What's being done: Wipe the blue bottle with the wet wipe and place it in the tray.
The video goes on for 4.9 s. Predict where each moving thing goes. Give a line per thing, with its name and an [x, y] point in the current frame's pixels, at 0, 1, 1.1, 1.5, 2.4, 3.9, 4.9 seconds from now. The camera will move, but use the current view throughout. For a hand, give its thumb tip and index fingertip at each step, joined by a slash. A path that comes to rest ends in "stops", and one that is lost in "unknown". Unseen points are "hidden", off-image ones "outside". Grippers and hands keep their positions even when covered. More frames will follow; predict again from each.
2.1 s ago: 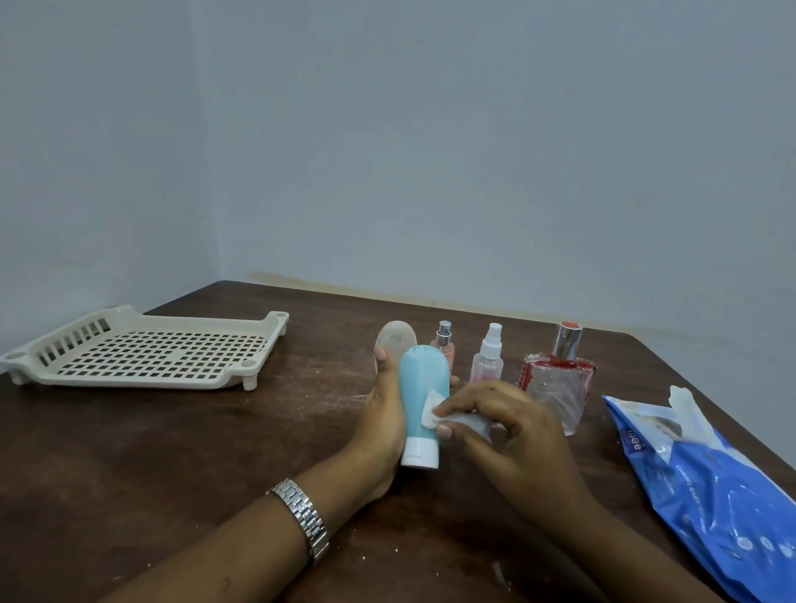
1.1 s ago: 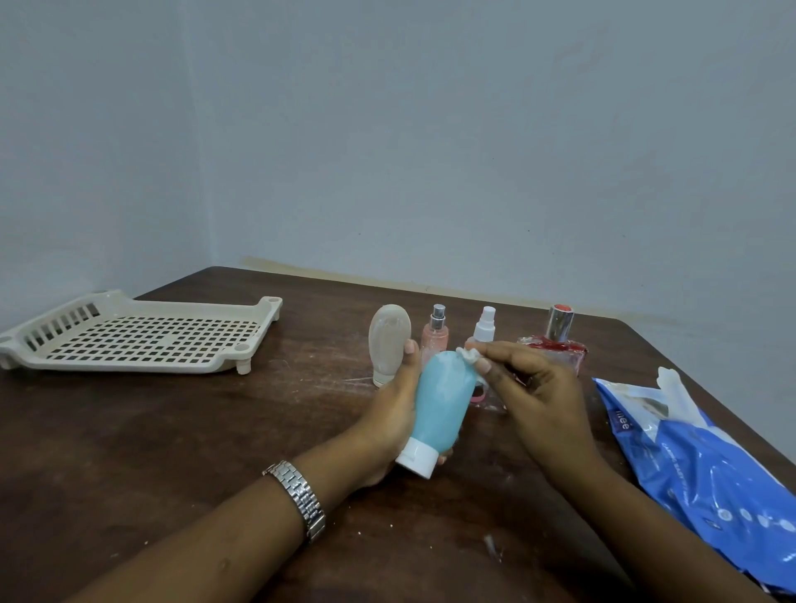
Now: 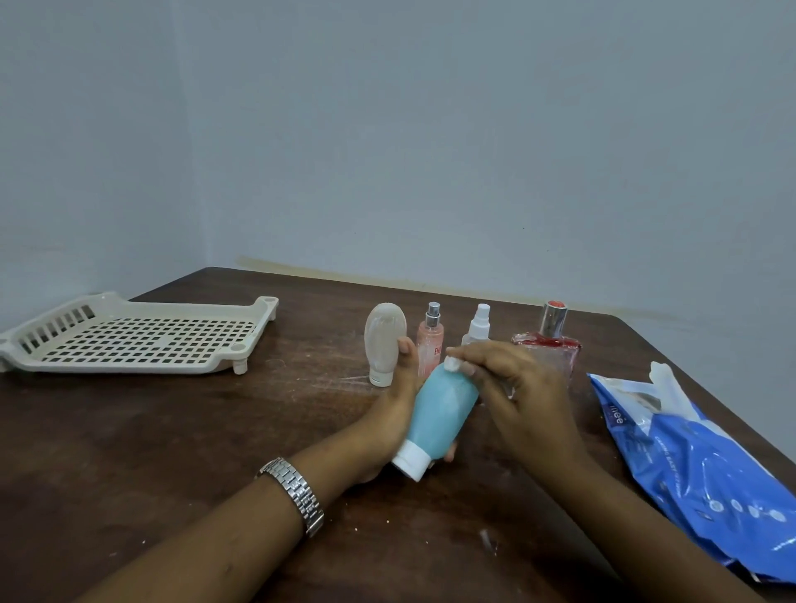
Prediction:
blue squeeze bottle: [439, 414] [419, 400] [423, 400] [414, 398] [432, 423] [413, 390] [429, 431]
white wet wipe: [455, 364] [459, 374] [457, 362] [416, 403] hidden [428, 417] [454, 403]
left hand: [418, 348]/[476, 414] [384, 333]/[456, 393] [386, 333]/[456, 396] [381, 331]/[450, 384] [434, 369]/[466, 394] [401, 336]/[425, 353] [443, 356]/[461, 349]
right hand: [463, 361]/[448, 350] [473, 370]/[449, 360] [467, 365]/[447, 351] [435, 406]/[408, 394] [450, 387]/[423, 364] [443, 417]/[415, 411] [446, 384]/[430, 363]

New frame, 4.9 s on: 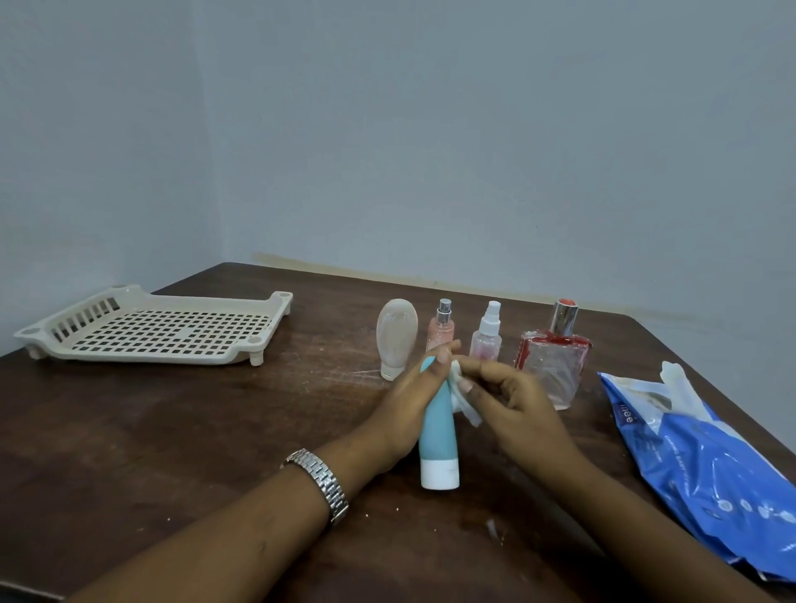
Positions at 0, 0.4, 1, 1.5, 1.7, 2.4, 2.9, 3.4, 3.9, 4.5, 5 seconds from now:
blue squeeze bottle: [438, 423] [416, 393] [399, 376] [384, 356] [388, 355] [392, 347] [393, 351] [403, 365] [426, 390] [411, 380] [418, 380]
white wet wipe: [463, 397] [451, 409] [423, 392] [445, 386] [428, 379] [452, 396] [457, 400] [451, 425] [474, 357] [432, 381] [433, 381]
left hand: [452, 350]/[470, 344] [397, 319]/[440, 344] [369, 307]/[400, 342] [368, 297]/[378, 329] [378, 309]/[378, 325] [387, 309]/[381, 319] [377, 301]/[381, 320] [373, 307]/[411, 320] [394, 314]/[457, 329] [370, 313]/[414, 336] [377, 306]/[390, 323]
right hand: [455, 378]/[440, 356] [444, 397]/[435, 386] [441, 391]/[417, 375] [424, 406]/[425, 375] [425, 403]/[414, 393] [440, 382]/[444, 368] [448, 379]/[455, 372] [433, 396]/[431, 395] [473, 358]/[471, 340] [442, 396]/[432, 380] [449, 394]/[432, 386]

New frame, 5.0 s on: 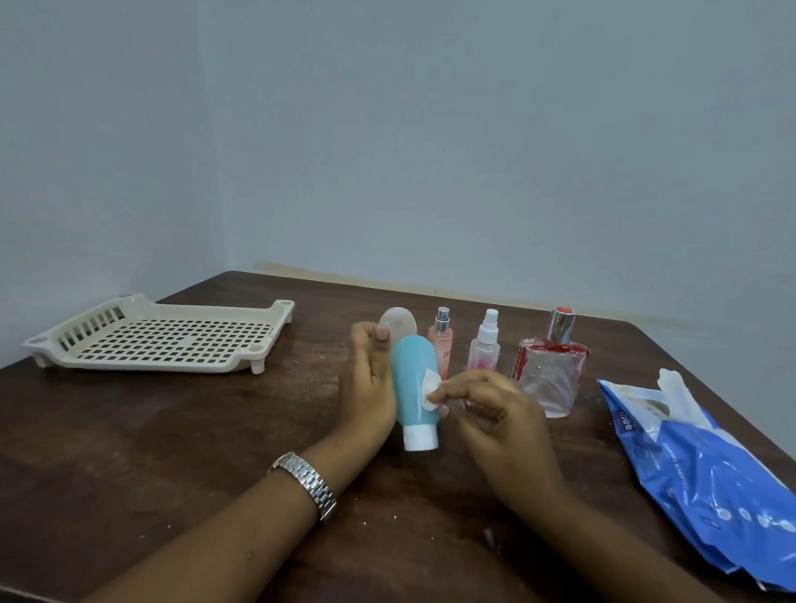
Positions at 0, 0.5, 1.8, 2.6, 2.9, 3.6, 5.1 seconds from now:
blue squeeze bottle: [417, 389] [416, 379] [407, 390] [411, 394] [428, 396] [416, 390] [53, 311]
white wet wipe: [432, 390] [428, 399] [416, 445] [452, 407] [464, 379] [452, 408] [161, 384]
left hand: [376, 317]/[389, 333] [436, 348]/[418, 324] [393, 327]/[429, 347] [433, 356]/[438, 354] [454, 354]/[449, 349] [440, 370]/[426, 339] [59, 346]/outside
right hand: [447, 404]/[430, 396] [431, 418]/[409, 411] [421, 453]/[410, 441] [445, 397]/[445, 386] [464, 372]/[461, 356] [451, 404]/[446, 395] [168, 381]/[148, 374]

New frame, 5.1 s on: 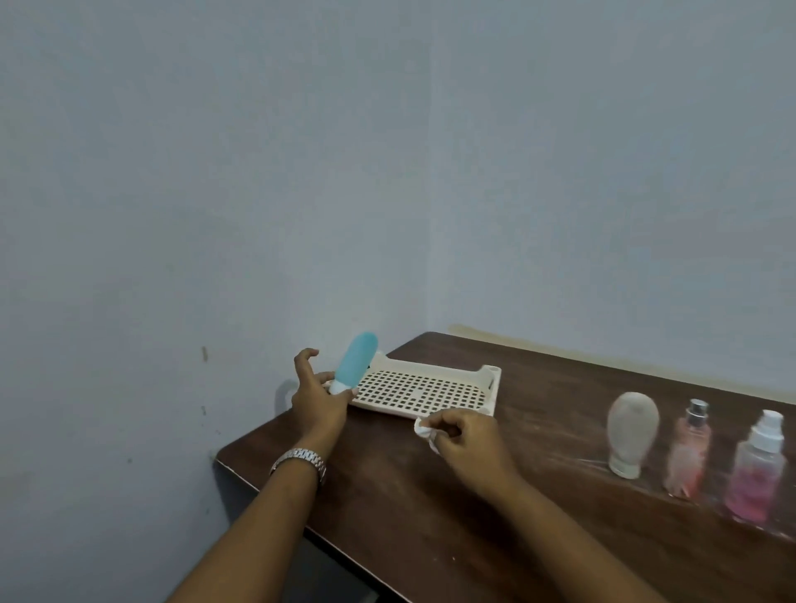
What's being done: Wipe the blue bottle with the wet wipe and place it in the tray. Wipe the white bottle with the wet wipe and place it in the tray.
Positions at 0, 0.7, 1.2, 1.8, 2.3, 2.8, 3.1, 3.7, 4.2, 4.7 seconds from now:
blue squeeze bottle: [354, 364] [360, 366] [366, 368] [379, 376] [387, 382] [351, 366] [351, 369] [353, 370] [360, 373] [360, 373]
white wet wipe: [427, 433] [408, 448] [411, 450] [415, 447] [417, 445] [416, 448] [415, 446] [421, 441] [585, 446] [685, 459]
left hand: [355, 390]/[320, 351] [357, 385]/[335, 361] [355, 388]/[342, 349] [363, 386]/[357, 370] [374, 391]/[370, 381] [369, 375]/[342, 364] [366, 377]/[339, 361] [369, 388]/[326, 351] [562, 410]/[546, 363] [644, 481]/[614, 388]
right hand: [431, 431]/[419, 423] [415, 445]/[397, 435] [417, 447]/[399, 438] [419, 443]/[403, 430] [422, 442]/[406, 429] [421, 444]/[404, 432] [422, 444]/[406, 430] [427, 439]/[412, 427] [604, 457]/[581, 435] [702, 471]/[681, 438]

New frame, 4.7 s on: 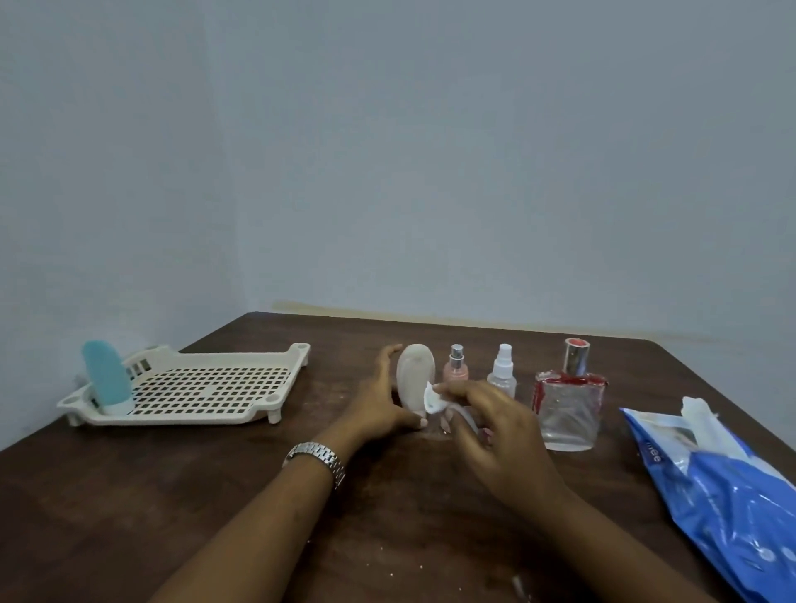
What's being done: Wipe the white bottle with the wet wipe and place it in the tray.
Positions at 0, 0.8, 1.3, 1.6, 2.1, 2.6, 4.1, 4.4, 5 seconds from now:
white squeeze bottle: [415, 382] [392, 378] [397, 371] [403, 376] [414, 376] [403, 370] [407, 409] [405, 420] [409, 413]
white wet wipe: [437, 402] [424, 403] [446, 414] [450, 426] [442, 437] [428, 457] [446, 437] [449, 443] [440, 443]
left hand: [426, 425]/[404, 344] [431, 431]/[403, 380] [431, 424]/[411, 374] [427, 430]/[423, 382] [435, 428]/[433, 384] [426, 421]/[421, 378] [425, 459]/[420, 412] [425, 468]/[423, 422] [416, 461]/[422, 439]
right hand: [449, 409]/[433, 383] [439, 415]/[425, 398] [445, 401]/[434, 381] [448, 407]/[429, 394] [445, 409]/[420, 401] [418, 428]/[394, 427] [436, 428]/[441, 426] [436, 424]/[447, 428] [431, 435]/[425, 428]

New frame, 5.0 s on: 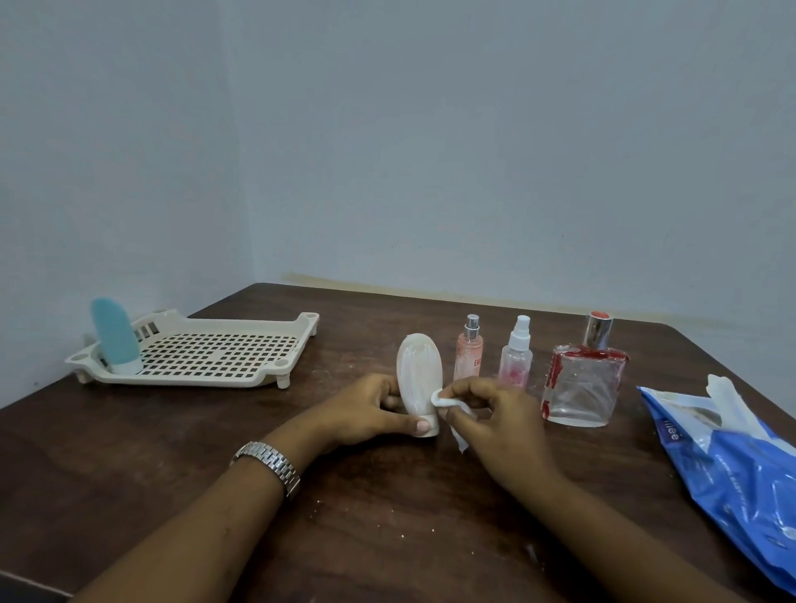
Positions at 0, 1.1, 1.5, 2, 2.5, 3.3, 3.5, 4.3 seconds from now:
white wet wipe: [451, 412] [431, 397] [421, 410] [424, 404] [423, 395] [431, 406] [421, 410] [424, 407]
left hand: [426, 429]/[432, 409] [430, 424]/[431, 410] [438, 419]/[424, 410] [437, 420]/[415, 419] [442, 427]/[418, 410] [427, 427]/[429, 411] [429, 428]/[426, 412] [414, 424]/[426, 410]
right hand: [443, 404]/[437, 396] [444, 407]/[420, 393] [439, 420]/[412, 406] [442, 421]/[420, 408] [437, 425]/[422, 410] [452, 420]/[424, 406] [436, 421]/[415, 410] [440, 410]/[420, 407]

